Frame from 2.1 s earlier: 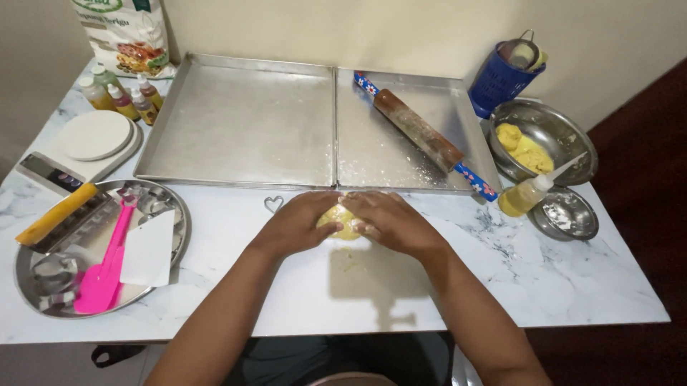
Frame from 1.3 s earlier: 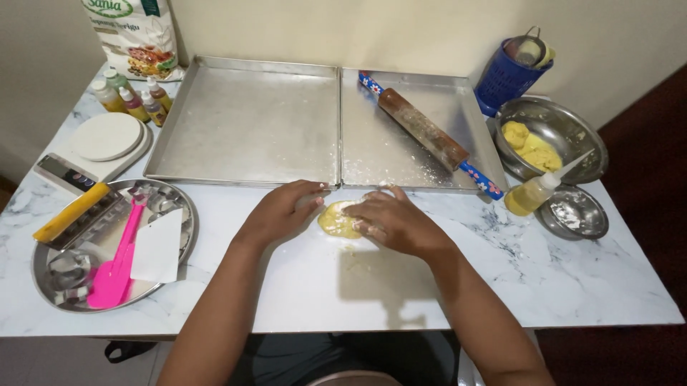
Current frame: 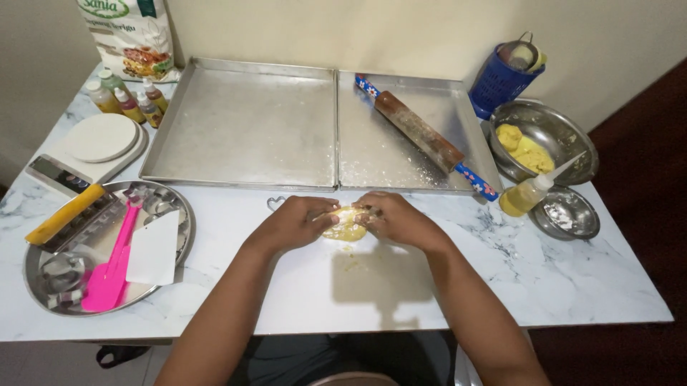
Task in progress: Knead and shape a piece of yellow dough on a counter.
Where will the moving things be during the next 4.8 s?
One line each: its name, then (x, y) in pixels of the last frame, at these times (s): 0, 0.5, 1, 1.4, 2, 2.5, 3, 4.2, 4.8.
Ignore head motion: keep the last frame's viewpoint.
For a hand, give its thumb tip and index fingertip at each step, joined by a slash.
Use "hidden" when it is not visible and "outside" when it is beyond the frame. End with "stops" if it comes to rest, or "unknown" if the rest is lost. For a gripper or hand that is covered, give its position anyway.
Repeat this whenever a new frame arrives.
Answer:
left hand: (339, 220)/(338, 208) (342, 254)/(347, 217) (344, 246)/(344, 220) (340, 231)/(343, 214) (337, 242)/(346, 217) (338, 247)/(342, 228) (336, 226)/(341, 221) (342, 232)/(339, 211) (338, 223)/(342, 212)
right hand: (360, 226)/(355, 212) (357, 235)/(343, 213) (354, 246)/(344, 219) (357, 230)/(349, 214) (367, 235)/(350, 214) (362, 248)/(349, 220) (359, 234)/(352, 225) (367, 249)/(352, 215) (358, 237)/(358, 219)

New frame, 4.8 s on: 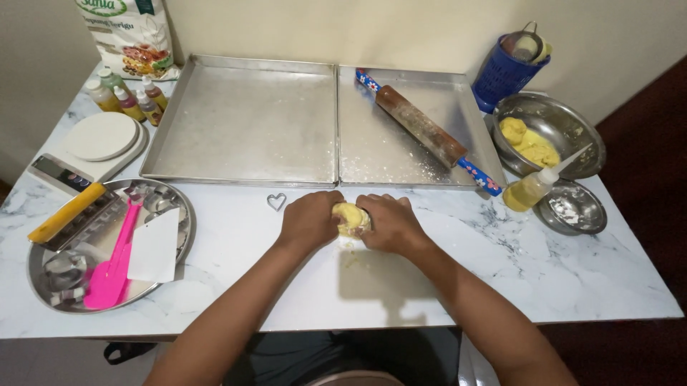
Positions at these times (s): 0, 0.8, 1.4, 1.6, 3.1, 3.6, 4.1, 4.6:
ball of yellow dough: (350, 218) (353, 210) (344, 219) (346, 218) (343, 235) (339, 244) (340, 224) (343, 225)
left hand: (338, 219)/(342, 209) (342, 222)/(343, 186) (350, 235)/(346, 204) (355, 242)/(347, 205) (340, 260)/(345, 210) (330, 250)/(331, 236) (330, 221)/(335, 213) (322, 227)/(334, 209)
right hand: (358, 234)/(359, 216) (358, 213)/(357, 180) (352, 243)/(347, 200) (352, 245)/(349, 206) (355, 258)/(343, 211) (338, 259)/(341, 231) (345, 242)/(340, 213) (356, 249)/(337, 206)

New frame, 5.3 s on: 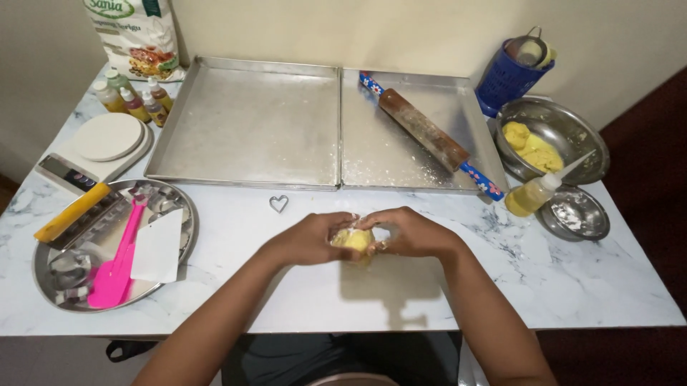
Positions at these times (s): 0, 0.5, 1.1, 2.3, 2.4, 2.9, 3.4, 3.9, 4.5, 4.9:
ball of yellow dough: (353, 242) (362, 246) (369, 235) (358, 247) (358, 233) (352, 222) (348, 227) (352, 226) (354, 201) (325, 203)
left hand: (358, 258)/(355, 219) (363, 261)/(363, 229) (363, 241)/(360, 200) (361, 268)/(354, 231) (357, 252)/(352, 215) (355, 251)/(352, 203) (347, 250)/(347, 211) (347, 245)/(344, 224) (351, 218)/(349, 197) (323, 216)/(322, 194)
right hand: (373, 256)/(358, 232) (364, 256)/(361, 234) (374, 239)/(365, 220) (372, 270)/(358, 229) (367, 257)/(358, 216) (366, 250)/(361, 204) (362, 250)/(352, 211) (362, 245)/(356, 222) (365, 225)/(360, 183) (343, 223)/(344, 187)

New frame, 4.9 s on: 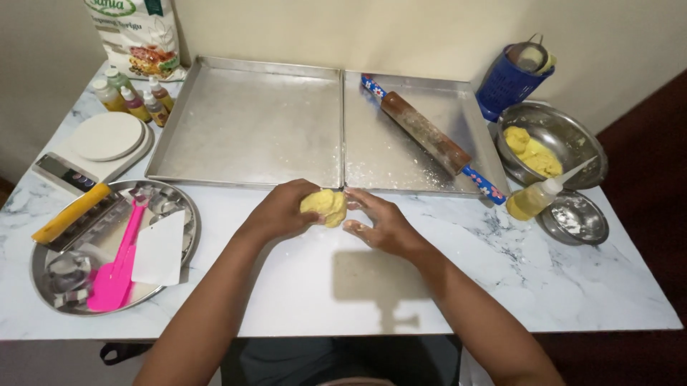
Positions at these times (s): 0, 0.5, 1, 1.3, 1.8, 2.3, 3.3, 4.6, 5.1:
ball of yellow dough: (325, 207) (322, 214) (324, 226) (321, 233) (339, 211) (345, 209) (341, 221) (362, 226) (351, 201)
left hand: (323, 220)/(322, 197) (324, 242)/(319, 216) (306, 235)/(314, 210) (309, 259)/(307, 220) (329, 228)/(330, 191) (338, 224)/(345, 190) (332, 225)/(345, 206) (348, 231)/(336, 176) (330, 207)/(331, 184)
right hand: (343, 227)/(344, 191) (335, 222)/(346, 192) (332, 251)/(337, 208) (332, 261)/(335, 214) (332, 237)/(345, 191) (345, 224)/(351, 187) (353, 224)/(353, 205) (352, 250)/(350, 207) (344, 209)/(346, 181)

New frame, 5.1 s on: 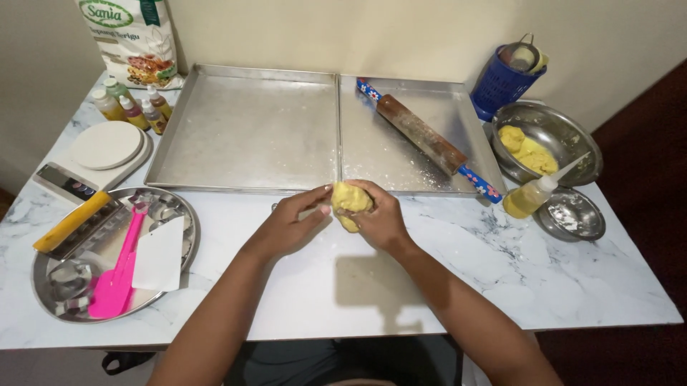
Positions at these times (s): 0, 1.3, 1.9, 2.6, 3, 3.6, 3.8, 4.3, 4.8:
ball of yellow dough: (350, 204) (356, 220) stops
left hand: (329, 209)/(330, 187) (352, 237)/(351, 206) (352, 238)/(353, 207) (352, 237)/(353, 206) (347, 231)/(350, 204) (348, 231)/(349, 203) (347, 230)/(347, 203) (349, 234)/(351, 207) (350, 234)/(352, 207)
right hand: (343, 211)/(345, 183) (372, 227)/(353, 182) (367, 224)/(353, 181) (361, 227)/(351, 184) (378, 223)/(382, 168) (384, 198)/(376, 171) (391, 194)/(377, 173) (379, 198)/(373, 177) (400, 186)/(371, 196)

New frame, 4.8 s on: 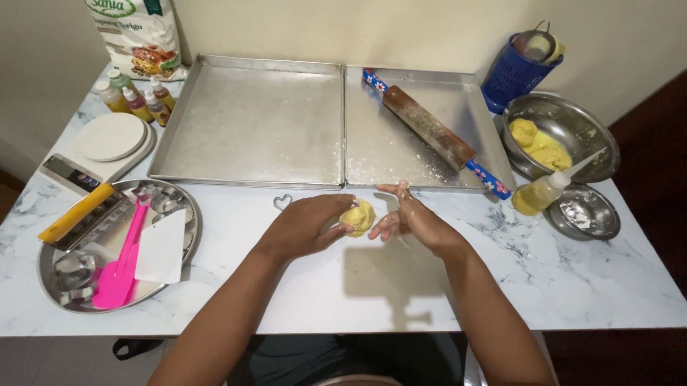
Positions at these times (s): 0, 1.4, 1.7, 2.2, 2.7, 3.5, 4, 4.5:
left hand: (352, 230)/(354, 202) (352, 228)/(352, 200) (352, 228)/(352, 200) (352, 227)/(352, 199) (352, 229)/(344, 181) (349, 234)/(343, 200) (350, 234)/(341, 198) (349, 233)/(338, 186)
right hand: (404, 180)/(374, 191) (418, 173)/(384, 191) (418, 172)/(384, 187) (416, 169)/(383, 177) (437, 172)/(383, 165) (407, 206)/(389, 162) (390, 225)/(380, 168) (363, 229)/(356, 183)

